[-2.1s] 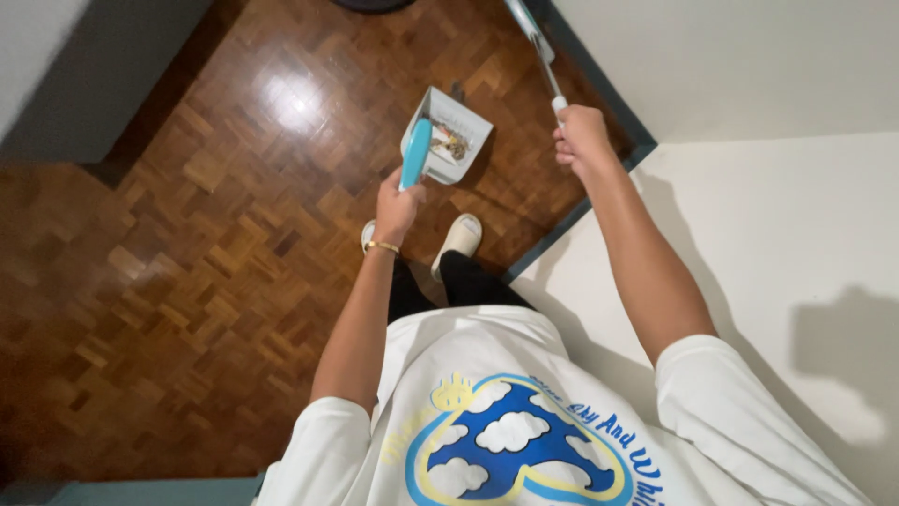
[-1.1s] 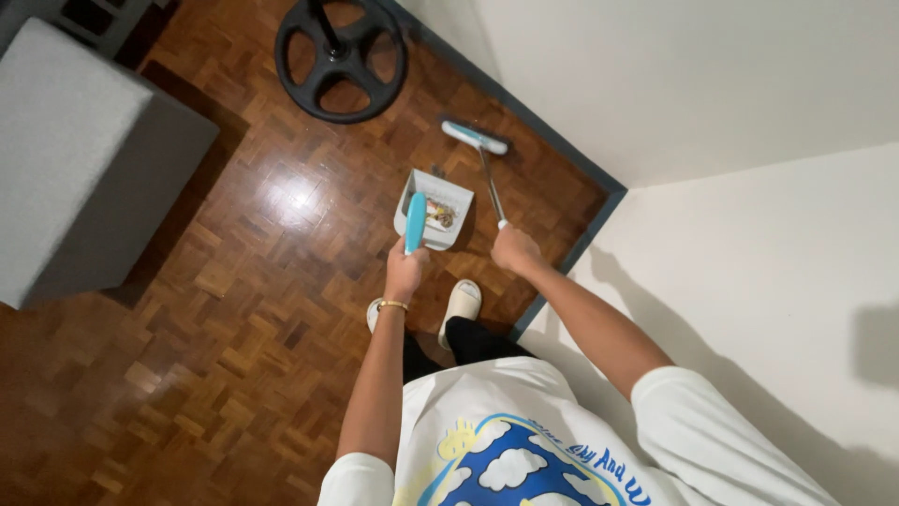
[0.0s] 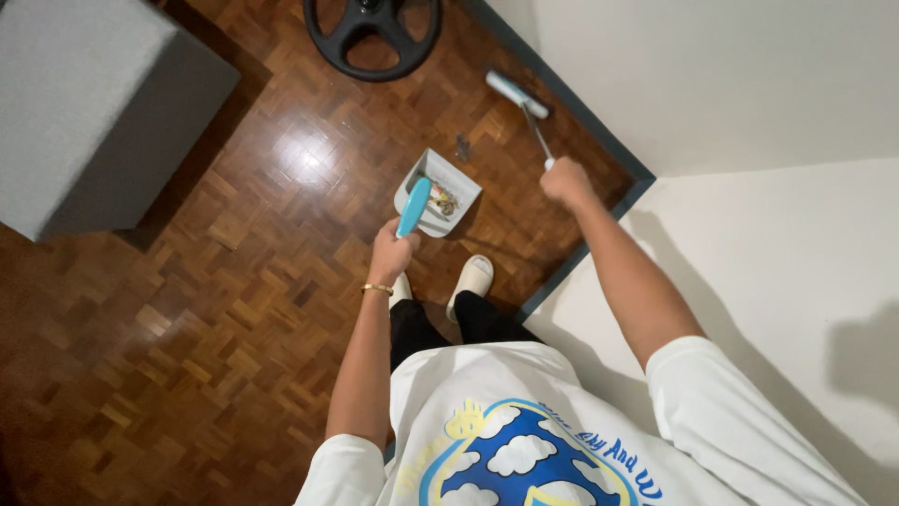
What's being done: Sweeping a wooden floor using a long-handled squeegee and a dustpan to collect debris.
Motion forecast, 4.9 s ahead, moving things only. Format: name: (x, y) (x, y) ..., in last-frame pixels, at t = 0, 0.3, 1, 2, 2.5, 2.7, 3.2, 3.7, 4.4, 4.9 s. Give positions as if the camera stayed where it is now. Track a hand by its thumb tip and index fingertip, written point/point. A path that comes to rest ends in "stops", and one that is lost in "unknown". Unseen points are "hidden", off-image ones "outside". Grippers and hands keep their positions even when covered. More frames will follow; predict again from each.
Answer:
gray dustpan with turquoise handle: (438, 194) (432, 196) (417, 214) (365, 222) (356, 226) (360, 223) (328, 232) (325, 234) (323, 240) (321, 241)
long-handled white and blue squeegee broom: (534, 126) (513, 150) (480, 200) (440, 228) (428, 233) (443, 226) (442, 210) (417, 202) (367, 243) (386, 239)
left hand: (416, 244)/(416, 228) (418, 245)/(417, 231) (396, 248)/(396, 231) (350, 253)/(353, 241) (344, 256)/(347, 242) (340, 253)/(340, 237) (313, 266)/(316, 251) (299, 273)/(301, 262) stops
right hand: (547, 178)/(556, 176) (522, 219)/(532, 216) (523, 246)/(520, 246) (457, 275)/(468, 276) (476, 268)/(483, 263) (491, 264)/(498, 258) (496, 255)/(501, 247) (469, 243)/(471, 237) (410, 277)/(419, 272) (444, 269)/(449, 264)

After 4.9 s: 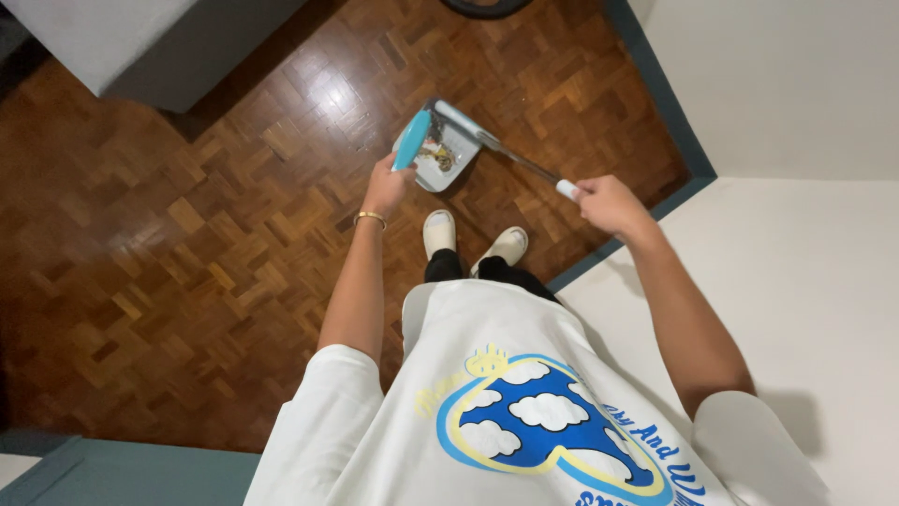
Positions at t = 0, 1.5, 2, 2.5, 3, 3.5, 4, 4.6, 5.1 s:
gray dustpan with turquoise handle: (440, 149) (447, 141) (444, 146) (441, 147) (422, 152) (420, 155) (421, 159) (412, 155) (405, 165)
long-handled white and blue squeegee broom: (517, 157) (528, 140) (508, 157) (534, 138) (550, 115) (481, 159) (485, 165) (527, 121) (493, 142)
left hand: (414, 176)/(415, 165) (423, 168)/(427, 160) (424, 172)/(427, 162) (422, 175)/(424, 163) (403, 188)/(406, 178) (403, 185)/(405, 173) (402, 187)/(404, 175) (398, 185)/(398, 169) (379, 199)/(380, 187)
right hand: (576, 196)/(574, 195) (538, 191)/(544, 191) (554, 191)/(548, 191) (608, 170)/(596, 169) (594, 154)/(587, 151) (501, 213)/(504, 208) (543, 185)/(537, 185) (586, 150)/(575, 153) (514, 185)/(520, 186)

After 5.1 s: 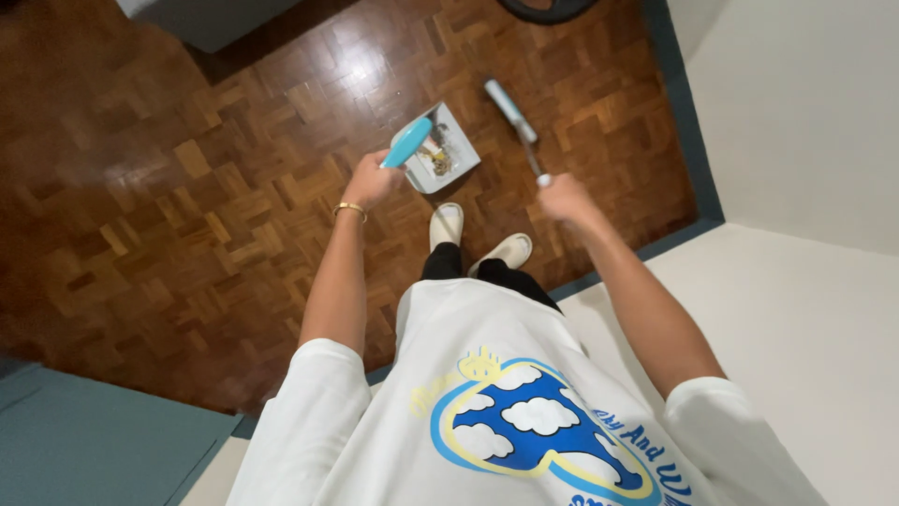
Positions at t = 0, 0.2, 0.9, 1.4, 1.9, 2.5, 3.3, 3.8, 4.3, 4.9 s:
gray dustpan with turquoise handle: (435, 150) (435, 150) (446, 140) (508, 130) (521, 135) (523, 130) (637, 132) (695, 144) (687, 146) (653, 113)
long-handled white and blue squeegee broom: (527, 145) (494, 162) (545, 157) (617, 165) (591, 168) (565, 181) (719, 184) (739, 219) (707, 192) (738, 165)
left hand: (403, 180)/(406, 168) (404, 185)/(409, 169) (414, 177)/(422, 157) (476, 162)/(483, 149) (501, 157)/(507, 148) (512, 162)/(520, 147) (619, 157)/(625, 147) (680, 173)/(682, 164) (674, 160)/(673, 151) (638, 123)/(640, 117)
right hand: (540, 191)/(544, 194) (509, 214)/(513, 215) (617, 191)/(602, 193) (655, 214)/(641, 213) (589, 216)/(587, 212) (611, 222)/(600, 218) (744, 241)/(732, 241) (730, 261)/(714, 260) (707, 240)/(690, 237) (772, 228)/(761, 224)

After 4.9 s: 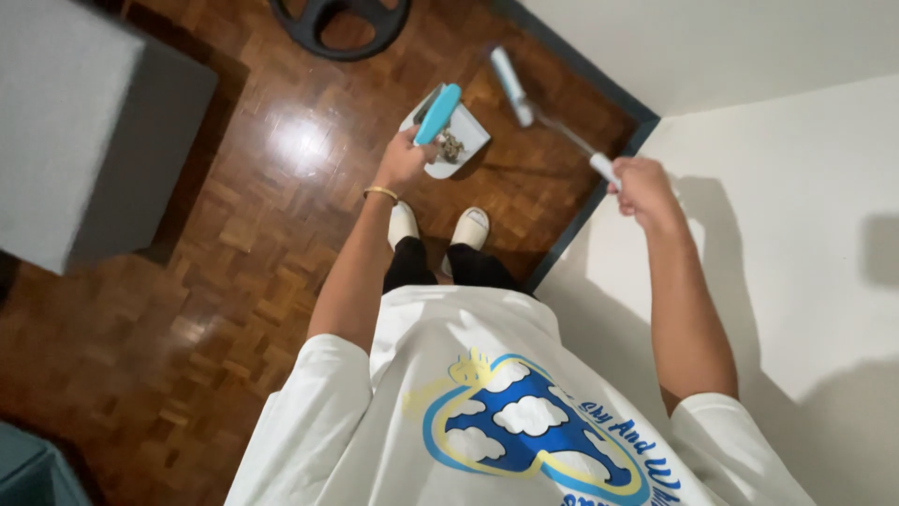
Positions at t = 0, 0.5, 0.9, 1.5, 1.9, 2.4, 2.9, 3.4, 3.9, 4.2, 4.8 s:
gray dustpan with turquoise handle: (445, 134) (411, 135) (400, 137) (357, 125) (331, 122) (322, 109) (316, 119) (290, 141) (220, 153) (219, 159) (214, 153)
long-handled white and blue squeegee broom: (558, 126) (539, 103) (472, 148) (444, 130) (444, 67) (426, 26) (381, 109) (347, 132) (270, 78) (247, 65) (233, 116)
left hand: (436, 153)/(439, 142) (400, 168)/(402, 152) (395, 161)/(397, 148) (360, 156)/(359, 140) (333, 155)/(334, 140) (333, 152)/(331, 134) (335, 155)/(333, 135) (301, 183)/(297, 164) (249, 203)/(242, 192) (239, 199)/(236, 191) (224, 198)/(219, 191)
right hand: (619, 169)/(613, 166) (568, 150)/(562, 144) (512, 186)/(506, 188) (525, 153)/(523, 146) (508, 95)/(496, 100) (462, 82)/(463, 80) (417, 153)/(429, 157) (407, 138)/(411, 131) (342, 87)/(346, 81) (307, 88)/(312, 88) (280, 118)/(291, 118)

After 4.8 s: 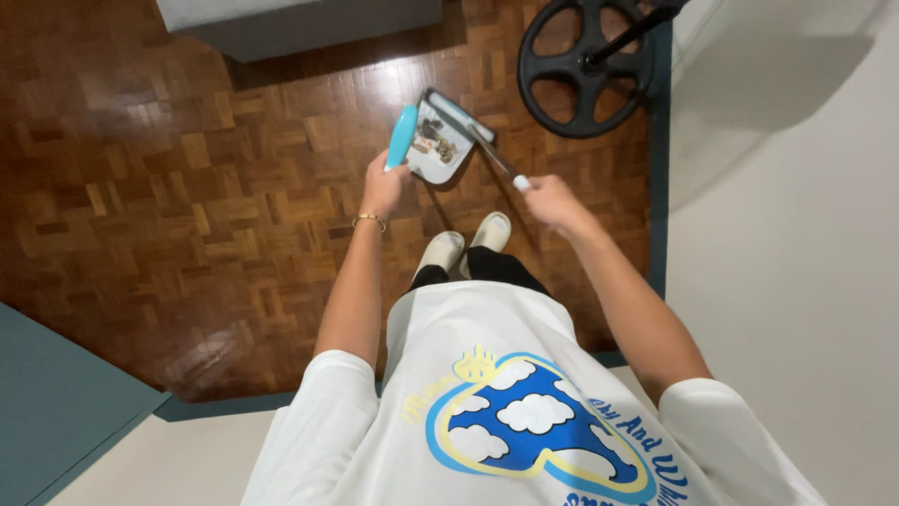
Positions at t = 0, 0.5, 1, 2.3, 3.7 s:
gray dustpan with turquoise handle: (437, 139) (444, 139) (454, 116) outside outside
long-handled white and blue squeegee broom: (490, 150) (526, 119) (516, 111) outside outside
left hand: (408, 174)/(408, 163) (419, 156)/(410, 149) (425, 149)/(419, 147) (444, 40)/(434, 54) (456, 32)/(454, 27)
right hand: (523, 193)/(521, 190) (563, 169)/(569, 167) (549, 151)/(547, 162) (509, 65)/(517, 60) (569, 26)/(564, 20)

